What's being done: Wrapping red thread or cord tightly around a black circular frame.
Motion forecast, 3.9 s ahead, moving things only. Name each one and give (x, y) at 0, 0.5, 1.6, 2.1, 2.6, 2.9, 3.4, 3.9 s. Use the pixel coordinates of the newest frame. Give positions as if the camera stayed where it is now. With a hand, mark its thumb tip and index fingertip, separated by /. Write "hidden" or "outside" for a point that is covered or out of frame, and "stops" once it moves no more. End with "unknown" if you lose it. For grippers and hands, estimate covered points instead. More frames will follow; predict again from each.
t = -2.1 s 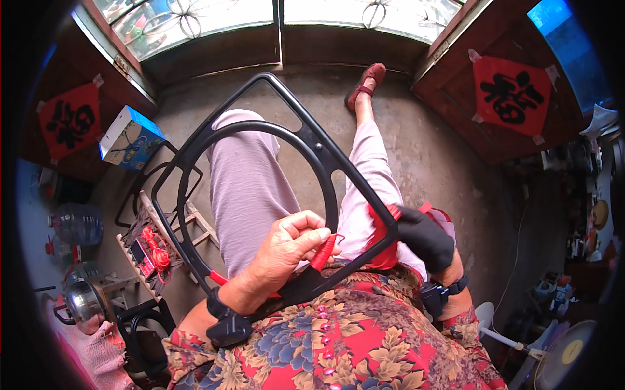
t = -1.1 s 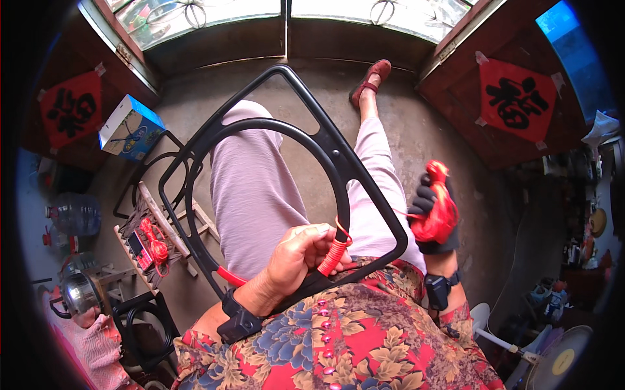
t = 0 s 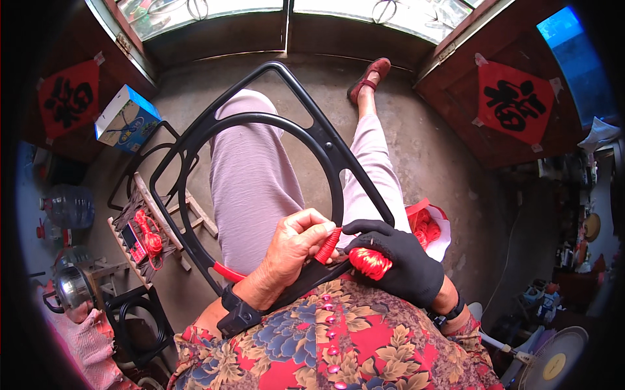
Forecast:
bundle of red cord: (371, 262) (424, 249) (431, 229) (433, 226) (373, 234) (336, 230) (390, 171) (425, 213)
left hand: (329, 224)/(330, 230) (325, 236)/(327, 238) (327, 256)/(328, 253) (333, 239)/(333, 234) (331, 227)/(335, 234) (331, 229)/(339, 230) (320, 221)/(342, 237) (335, 230)/(337, 231)
right hand: (361, 273)/(354, 248) (432, 251)/(413, 228) (438, 213)/(429, 210) (434, 209)/(425, 207) (381, 238)/(369, 215) (344, 231)/(333, 174) (398, 228)/(396, 192) (448, 196)/(425, 187)

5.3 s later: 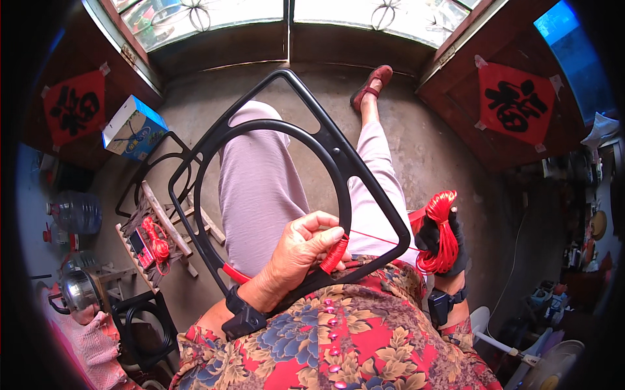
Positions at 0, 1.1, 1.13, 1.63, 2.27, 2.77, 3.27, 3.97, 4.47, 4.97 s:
bundle of red cord: (441, 231) (337, 220) (331, 218) (416, 230) (368, 239) (347, 225) (436, 205) (392, 237) (370, 236) (344, 223)
left hand: (337, 229)/(342, 228) (321, 221)/(344, 231) (321, 222)/(344, 232) (336, 229)/(342, 235) (335, 232)/(334, 236) (326, 221)/(341, 232) (324, 223)/(347, 235) (338, 229)/(339, 234) (333, 233)/(335, 236) (324, 223)/(343, 225)
right hand: (457, 212)/(438, 223) (361, 236)/(355, 203) (362, 233)/(356, 202) (439, 220)/(419, 208) (382, 241)/(370, 222) (361, 240)/(357, 205) (443, 190)/(428, 186) (406, 222)/(391, 211) (371, 250)/(355, 210) (360, 246)/(357, 206)

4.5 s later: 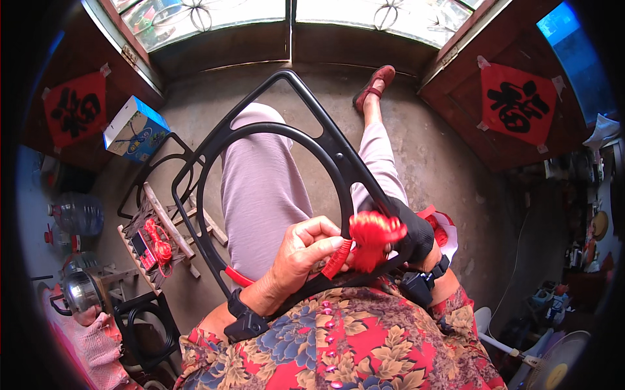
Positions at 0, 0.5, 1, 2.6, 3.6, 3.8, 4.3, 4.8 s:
bundle of red cord: (373, 239) (348, 226) (418, 195) (337, 230) (445, 230) (421, 223) (377, 242) (379, 239)
left hand: (336, 236)/(339, 239) (328, 226)/(346, 228) (333, 231)/(350, 239) (316, 219)/(342, 229) (340, 233)/(342, 237) stops
right hand: (374, 253)/(358, 213) (363, 248)/(360, 209) (417, 210)/(417, 190) (355, 245)/(352, 208) (444, 233)/(455, 208) (433, 211)/(417, 202) (388, 241)/(377, 219) (387, 238)/(375, 218)

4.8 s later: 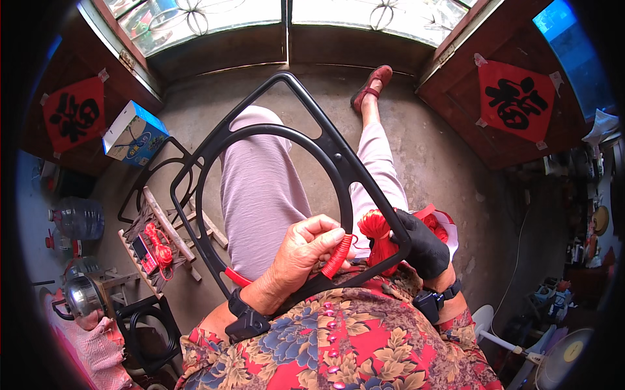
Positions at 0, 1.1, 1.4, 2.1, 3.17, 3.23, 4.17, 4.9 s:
bundle of red cord: (379, 239) (375, 240) (377, 235) (413, 207) (345, 229) (347, 228) (435, 216) (346, 231)
right hand: (386, 238)/(374, 218) (386, 244)/(374, 220) (385, 238)/(375, 217) (421, 204)/(410, 182) (364, 231)/(352, 210) (369, 222)/(357, 211) (451, 200)/(424, 201) (359, 229)/(349, 207)

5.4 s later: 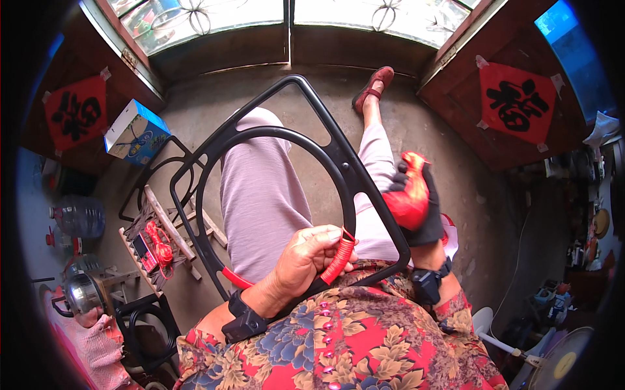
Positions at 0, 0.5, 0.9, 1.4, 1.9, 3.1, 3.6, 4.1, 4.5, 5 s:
bundle of red cord: (410, 193) (439, 215) (375, 240) (347, 231) (325, 223) (360, 250) (347, 227) (381, 179) (477, 231) (416, 223)
left hand: (329, 226)/(348, 241) (339, 227)/(343, 230) (339, 232)/(340, 236) (343, 244)/(349, 218) (323, 228)/(344, 231) (337, 232)/(338, 232) (329, 230)/(341, 226) (320, 222)/(348, 230) (332, 223)/(349, 233) (340, 229)/(341, 229)
right hand: (427, 179)/(411, 180) (470, 198)/(450, 190) (387, 236)/(375, 219) (355, 234)/(346, 200) (360, 236)/(352, 202) (375, 251)/(361, 226) (363, 240)/(359, 201) (403, 197)/(384, 190) (483, 213)/(477, 212) (428, 221)/(416, 209)

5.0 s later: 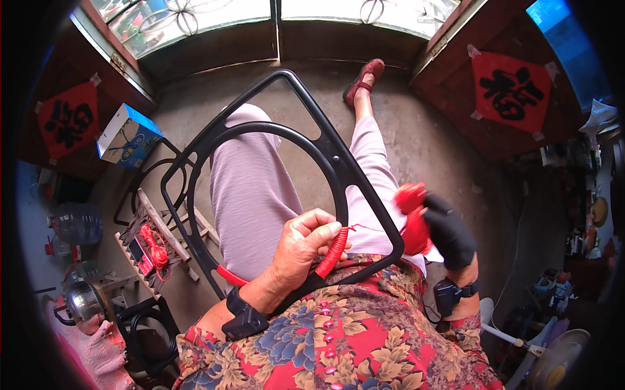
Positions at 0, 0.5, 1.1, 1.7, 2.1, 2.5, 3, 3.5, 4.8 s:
black square frame with inner ring: (273, 193) (274, 192) (273, 196) (271, 201) (274, 198) (290, 190) (293, 199) (294, 191) (296, 187)
bundle of red cord: (414, 216) (385, 244) (364, 257) (423, 240) (508, 221) (424, 136) (348, 174) (358, 231) (489, 239)
left hand: (335, 224)/(337, 224) (340, 225)/(345, 225) (338, 227)/(347, 235) (341, 236)/(349, 242) (339, 233)/(342, 238) (356, 246)/(354, 248) (362, 261)/(362, 255) (361, 252)/(360, 247) (361, 239)/(361, 243)
right hand: (426, 215)/(414, 202) (384, 258)/(381, 198) (364, 265)/(357, 235) (459, 216)/(433, 208) (524, 209)/(513, 193) (433, 156)/(432, 105) (353, 227)/(347, 222) (384, 246)/(371, 222) (492, 223)/(469, 216)

